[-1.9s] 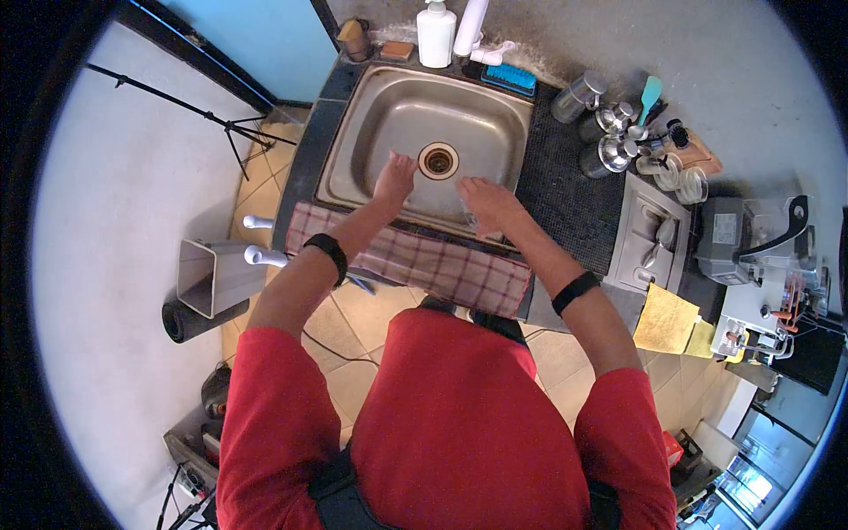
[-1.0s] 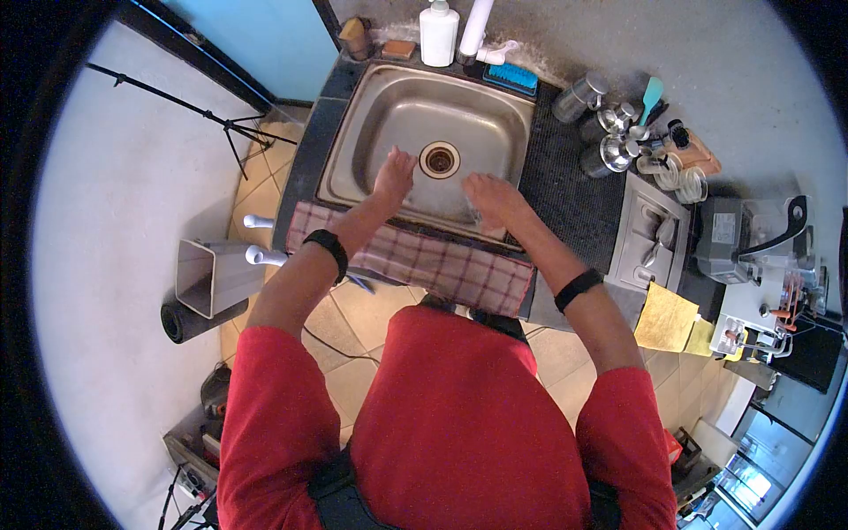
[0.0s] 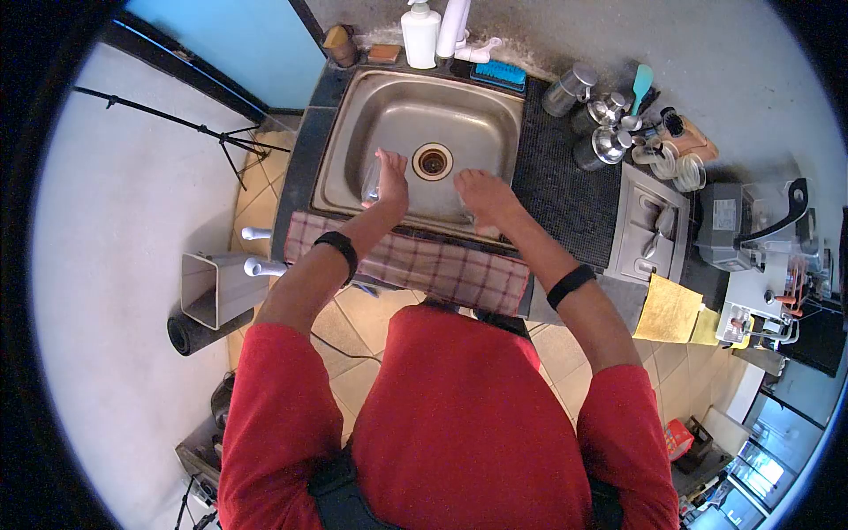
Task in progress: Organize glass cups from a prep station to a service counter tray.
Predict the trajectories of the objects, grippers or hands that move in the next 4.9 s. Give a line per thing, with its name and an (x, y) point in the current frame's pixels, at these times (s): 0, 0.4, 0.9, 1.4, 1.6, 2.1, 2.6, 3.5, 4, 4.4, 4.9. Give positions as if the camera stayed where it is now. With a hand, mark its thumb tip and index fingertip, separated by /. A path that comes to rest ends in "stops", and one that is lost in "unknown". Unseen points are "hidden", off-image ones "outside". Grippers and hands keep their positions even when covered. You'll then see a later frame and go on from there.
round clear glass dish: (375, 182) (373, 182) (373, 181) (371, 184) (378, 177) (425, 194) (486, 233) (379, 497) outside outside outside
round clear glass dish: (472, 207) (472, 208) (469, 204) (473, 208) (478, 207) (524, 201) (571, 225) (409, 440) outside outside outside
left hand: (367, 198)/(386, 166) (363, 198)/(386, 167) (384, 181)/(382, 167) (361, 202)/(383, 171) (377, 192)/(387, 157) (434, 220)/(405, 168) (502, 263)/(466, 193) (406, 496)/(352, 491) outside outside outside
right hand: (481, 215)/(462, 179) (481, 206)/(468, 183) (480, 214)/(460, 175) (464, 193)/(465, 187) (484, 221)/(471, 182) (513, 216)/(541, 180) (576, 247)/(586, 201) (434, 461)/(392, 406) outside/(337, 521) outside outside

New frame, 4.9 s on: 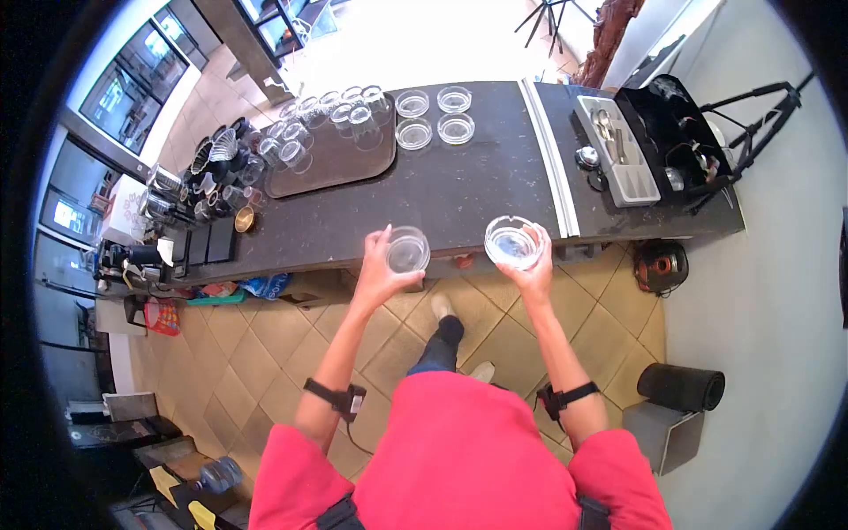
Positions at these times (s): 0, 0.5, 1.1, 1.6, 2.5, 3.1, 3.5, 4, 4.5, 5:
round clear glass dish: (407, 252) (410, 183) (414, 172) (415, 170) (415, 168) (413, 169) (413, 169) hidden hidden hidden
round clear glass dish: (513, 242) (474, 180) (463, 165) (463, 166) (463, 167) (462, 166) (462, 166) hidden hidden hidden
left hand: (424, 265)/(392, 217) (421, 201)/(405, 162) (425, 188)/(409, 149) (427, 187)/(406, 147) (428, 185)/(404, 145) (417, 170)/(409, 155) (509, 202)/(504, 214) (600, 465)/(586, 460) (564, 467)/(563, 460) outside
right hand: (496, 259)/(535, 219) (456, 190)/(494, 165) (447, 177)/(483, 152) (448, 181)/(483, 152) (452, 184)/(483, 151) (475, 196)/(501, 166) (567, 329)/(569, 324) (439, 485)/(432, 485) (404, 507)/(402, 505) (364, 508)/(363, 502)

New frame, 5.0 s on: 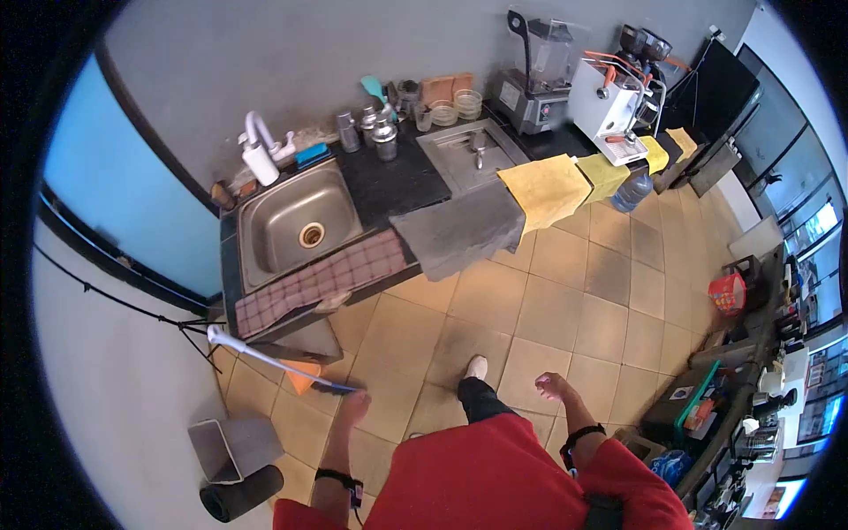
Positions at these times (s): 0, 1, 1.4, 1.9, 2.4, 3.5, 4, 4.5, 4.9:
round clear glass dish: (444, 113) (444, 113) (444, 112) (439, 121) (440, 122) (430, 133) (455, 188) (524, 372) (600, 509)
round clear glass dish: (468, 103) (468, 103) (468, 103) (463, 103) (472, 95) (510, 109) (519, 131) (500, 219) (526, 421)
left hand: (369, 392)/(363, 396) (455, 118)/(446, 102) (456, 110)/(445, 93) (453, 117)/(438, 96) (454, 118)/(437, 98) (451, 116)/(419, 100) (491, 165)/(436, 154) (566, 345)/(516, 389) (631, 500)/outside
right hand: (533, 382)/(534, 381) (504, 123)/(506, 112) (471, 107)/(482, 89) (457, 106)/(468, 84) (466, 96)/(479, 77) (517, 86)/(505, 92) (535, 112)/(506, 113) (514, 218)/(479, 206) (557, 422)/(490, 426)

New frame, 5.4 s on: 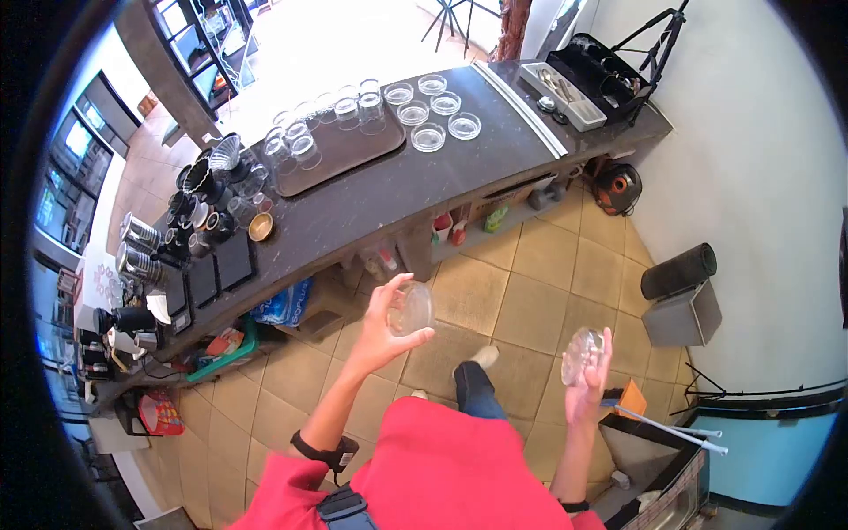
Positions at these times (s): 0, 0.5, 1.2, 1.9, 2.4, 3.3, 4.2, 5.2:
round clear glass dish: (409, 310) (446, 194) (446, 146) (447, 147) (445, 148) (443, 147) (501, 168) hidden
round clear glass dish: (582, 358) (553, 171) (483, 128) (487, 120) (482, 120) (475, 114) (536, 155) hidden
left hand: (430, 332)/(408, 272) (455, 216)/(418, 185) (455, 176)/(434, 144) (459, 177)/(422, 148) (456, 180)/(420, 151) (457, 180)/(425, 151) (556, 209)/(553, 198) (602, 398)/(601, 395)
right hand: (592, 369)/(608, 326) (539, 191)/(550, 166) (482, 167)/(478, 134) (488, 168)/(489, 131) (486, 169)/(490, 133) (486, 167)/(494, 132) (598, 379)/(603, 377) (467, 505)/(461, 503)

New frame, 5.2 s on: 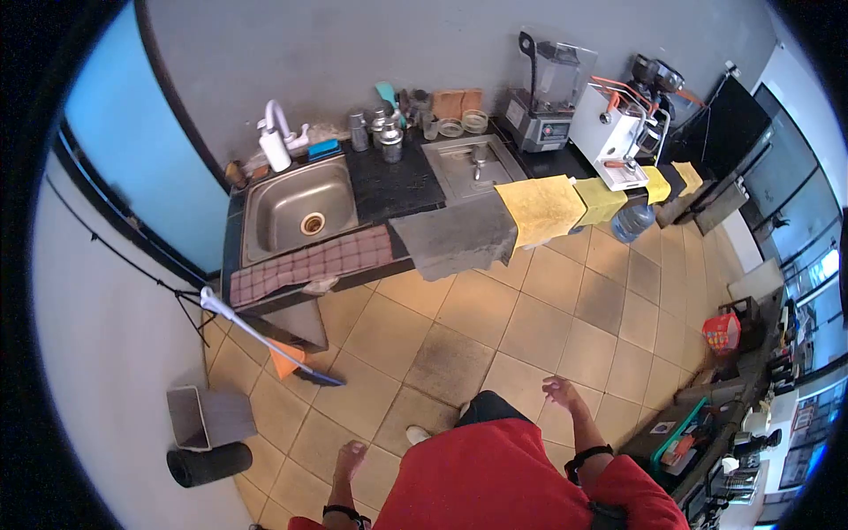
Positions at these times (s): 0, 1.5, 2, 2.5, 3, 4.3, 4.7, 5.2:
round clear glass dish: (450, 127) (450, 127) (451, 126) (451, 127) (460, 123) (587, 371) (649, 497) outside
round clear glass dish: (474, 121) (474, 121) (471, 120) (485, 118) (495, 123) (550, 258) (588, 443) outside
left hand: (363, 443)/(362, 444) (468, 139)/(456, 118) (462, 132)/(448, 117) (464, 132)/(443, 113) (472, 129)/(454, 110) (607, 348)/(573, 389) (655, 481)/(645, 517) outside
right hand: (541, 385)/(541, 380) (483, 129)/(488, 109) (466, 127)/(474, 105) (476, 123)/(490, 105) (487, 127)/(500, 109) (572, 266)/(524, 242) (604, 449)/(548, 458) outside

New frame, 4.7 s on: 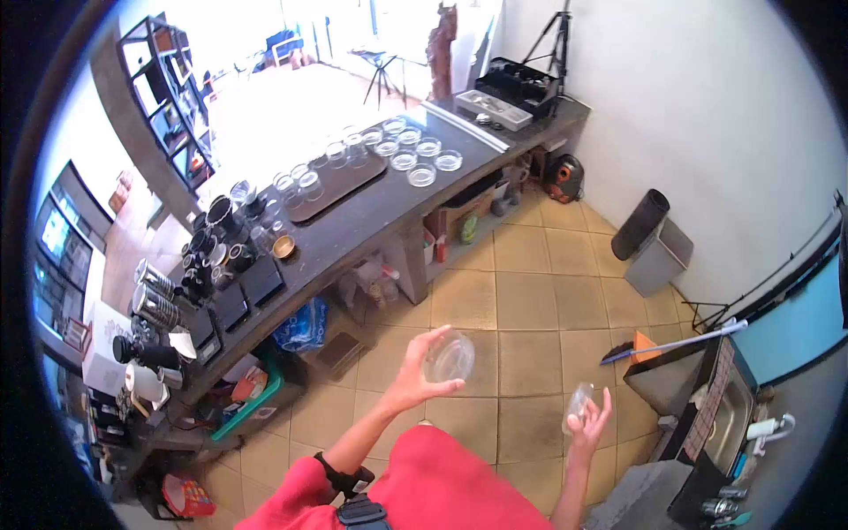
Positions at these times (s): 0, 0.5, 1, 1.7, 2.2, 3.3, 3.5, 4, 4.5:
round clear glass dish: (449, 358) (350, 282) (360, 217) (362, 205) (361, 206) (359, 209) stops
round clear glass dish: (578, 408) (456, 259) (393, 189) (386, 188) stops
left hand: (463, 383)/(447, 326) (362, 291)/(339, 258) (373, 224)/(351, 201) (374, 213)/(353, 190) (374, 214)/(345, 193) (373, 216)/(340, 198) (372, 220)/(341, 200) (359, 222)/(321, 213) (372, 383)/(361, 381)
right hand: (570, 408)/(607, 380) (444, 269)/(470, 235) (391, 201)/(390, 170) (387, 202)/(379, 175) (388, 204)/(389, 172) (390, 205)/(396, 177) (392, 208)/(395, 181) (404, 211)/(402, 183) (406, 261)/(395, 260)

